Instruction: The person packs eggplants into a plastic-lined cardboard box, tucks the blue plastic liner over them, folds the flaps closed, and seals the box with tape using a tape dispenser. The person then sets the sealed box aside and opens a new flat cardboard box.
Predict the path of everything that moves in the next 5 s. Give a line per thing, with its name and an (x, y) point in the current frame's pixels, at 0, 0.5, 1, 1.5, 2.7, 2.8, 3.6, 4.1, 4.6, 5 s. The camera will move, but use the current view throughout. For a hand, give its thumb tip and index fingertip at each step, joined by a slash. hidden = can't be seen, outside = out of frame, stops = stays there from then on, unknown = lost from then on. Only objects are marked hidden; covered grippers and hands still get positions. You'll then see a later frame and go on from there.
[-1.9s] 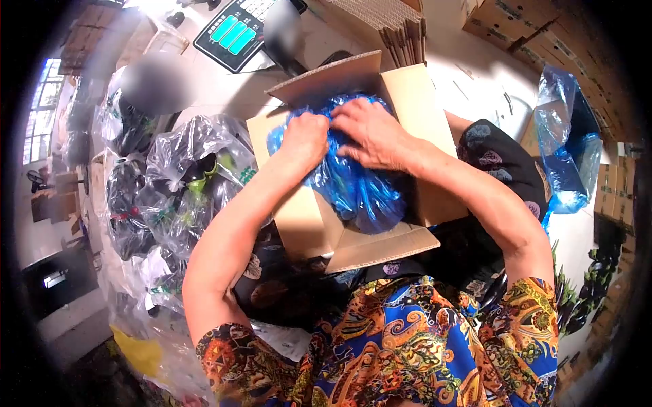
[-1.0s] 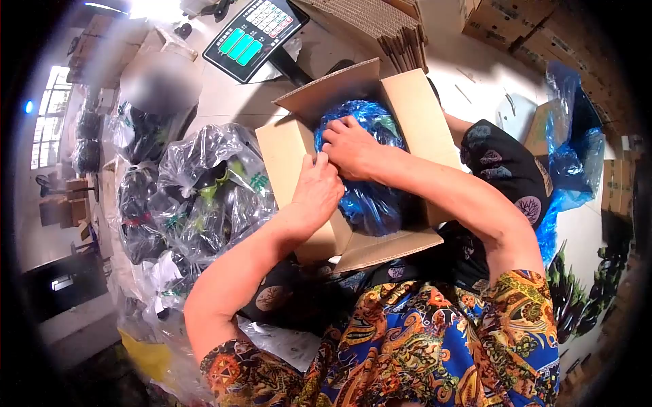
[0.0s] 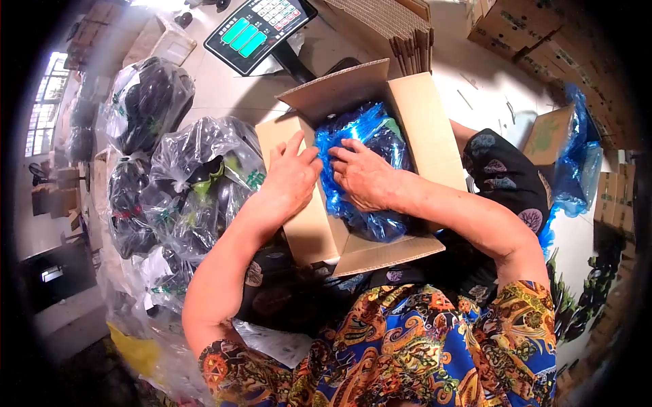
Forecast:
cardboard box with green print: (359, 173) (360, 170) (368, 171) (363, 174) (356, 172) (355, 170) (365, 170) (355, 161) (358, 152) (359, 152)
left hand: (309, 176)/(314, 168) (324, 177)/(320, 174) (317, 99)/(319, 69) (356, 167)/(350, 139) (363, 207)/(361, 159) (362, 207)/(359, 162) (341, 138)/(306, 105) (349, 118)/(326, 92) (341, 94)/(322, 74) (344, 94)/(323, 73)
right hand: (346, 190)/(345, 176) (352, 207)/(344, 192) (352, 199)/(347, 183) (353, 235)/(347, 213) (402, 182)/(405, 155) (377, 191)/(384, 152) (378, 178)/(404, 133) (364, 146)/(393, 104) (347, 96)/(376, 57) (363, 121)/(368, 67)

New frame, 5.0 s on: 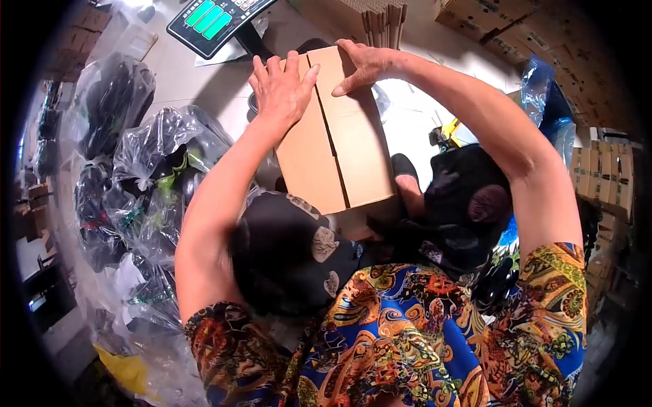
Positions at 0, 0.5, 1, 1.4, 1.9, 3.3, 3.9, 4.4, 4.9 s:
cardboard box with green print: (330, 132) (325, 145) (341, 133) (336, 131) (345, 121) (327, 130) stops
yellow tape dispenser: (440, 139) (440, 139) (462, 158) (451, 153) (509, 76) (317, 107) (329, 110) (337, 115) (341, 115)
left hand: (314, 72)/(292, 51) (319, 73)/(297, 55) (331, 57)/(311, 51) (325, 56)/(309, 54) (338, 34)/(312, 8) (232, 141)/(239, 150) (259, 137)/(260, 145) (224, 152)/(234, 160) (274, 141)/(275, 147)
right hand: (335, 98)/(339, 45) (339, 101)/(340, 48) (467, 157)/(475, 148) (456, 160)/(464, 152) (489, 119)/(492, 66) (372, 130)/(349, 82) (380, 127)/(347, 82) (386, 131)/(351, 85) (388, 130)/(357, 87)

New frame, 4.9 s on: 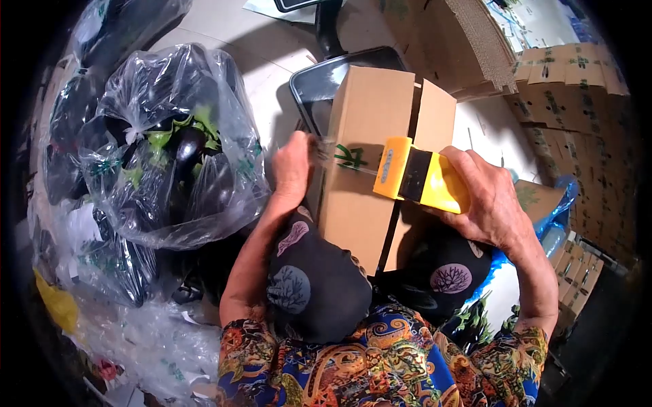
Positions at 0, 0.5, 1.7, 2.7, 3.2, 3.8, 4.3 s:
cardboard box with green print: (383, 168) (392, 167) (398, 169) (412, 166) (403, 159) (397, 148) (391, 152)
yellow tape dispenser: (420, 177) (421, 180) (423, 186) (447, 188) (455, 181) (346, 132) (451, 179)
left hand: (307, 137)/(303, 143) (322, 125)/(318, 120) (455, 118)/(449, 111) (352, 131)/(358, 126) (323, 107)/(334, 111) (308, 119)/(316, 107) (312, 96)/(319, 103)
right hand: (447, 207)/(445, 158) (443, 211)/(448, 162) (444, 210)/(454, 172) (449, 202)/(461, 182) (467, 207)/(483, 184) (370, 154)/(374, 126) (456, 201)/(472, 181)

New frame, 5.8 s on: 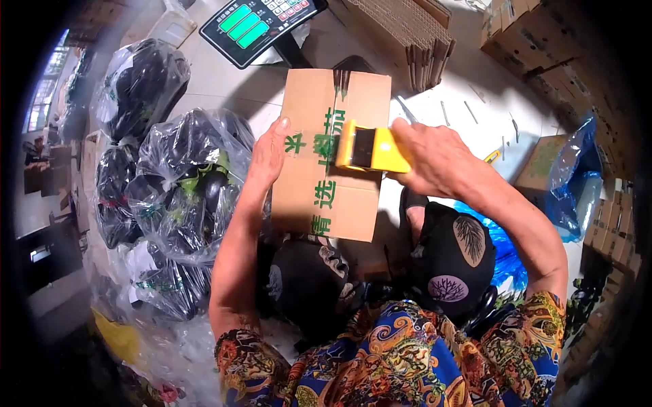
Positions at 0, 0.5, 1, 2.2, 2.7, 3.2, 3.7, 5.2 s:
cardboard box with green print: (330, 155) (317, 155) (326, 157) (362, 172) (384, 163) stops
yellow tape dispenser: (371, 149) (446, 175) (421, 155) (439, 130) (490, 169) (479, 153) (404, 159) (353, 160)
left hand: (283, 119)/(297, 126) (279, 123)/(284, 125) (292, 119)/(302, 116) (279, 157)/(300, 158) (324, 97)/(320, 92) (320, 107)/(317, 91) (341, 139)/(360, 138) (254, 153)/(259, 157)
right hand: (401, 169)/(407, 138) (449, 192)/(458, 170) (392, 161)/(392, 151) (447, 124)/(434, 112) (500, 167)/(486, 152) (476, 172)/(481, 139) (409, 193)/(420, 143) (374, 186)/(380, 144)

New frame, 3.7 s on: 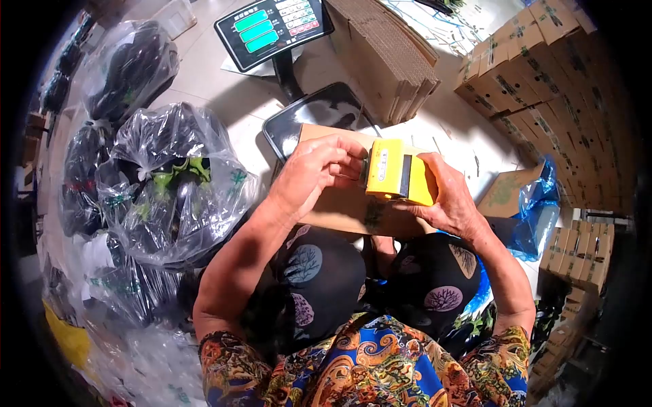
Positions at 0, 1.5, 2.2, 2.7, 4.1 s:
yellow tape dispenser: (397, 174) (349, 171) (332, 167) (325, 166) (333, 166)
left hand: (346, 147)/(362, 150) (239, 156)/(243, 162) (265, 161)/(262, 165) (279, 166)/(276, 167) (288, 131)/(303, 128)
right hand: (400, 204)/(413, 161) (367, 196)/(377, 158) (362, 185)/(357, 152) (354, 183)/(345, 147) (354, 182)/(348, 148)

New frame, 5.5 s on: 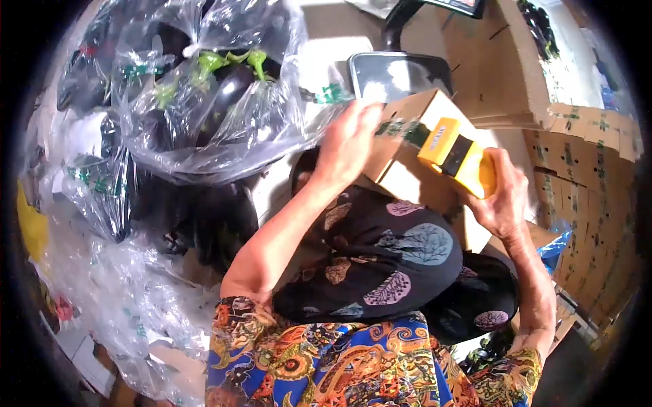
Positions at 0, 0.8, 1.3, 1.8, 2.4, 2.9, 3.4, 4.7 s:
cardboard box with green print: (423, 158) (488, 188) (508, 200) (502, 192) (497, 194) (499, 190) (510, 189) (462, 175)
yellow tape dispenser: (456, 158) (512, 225) (499, 228) (476, 222) (467, 221) (454, 221) (493, 231) (493, 231)
left hand: (374, 112)/(377, 106) (434, 95)/(425, 76) (442, 93)/(428, 79) (429, 74)/(415, 68) (427, 76)/(410, 70) (423, 73)/(414, 80) (440, 89)/(417, 66) (419, 69)/(411, 74)
right hand: (469, 187)/(482, 156) (515, 246)/(531, 231) (494, 246)/(511, 233) (468, 230)/(482, 219) (471, 230)/(474, 229) (444, 218)/(450, 213) (501, 170)/(500, 169) (485, 191)/(463, 187)

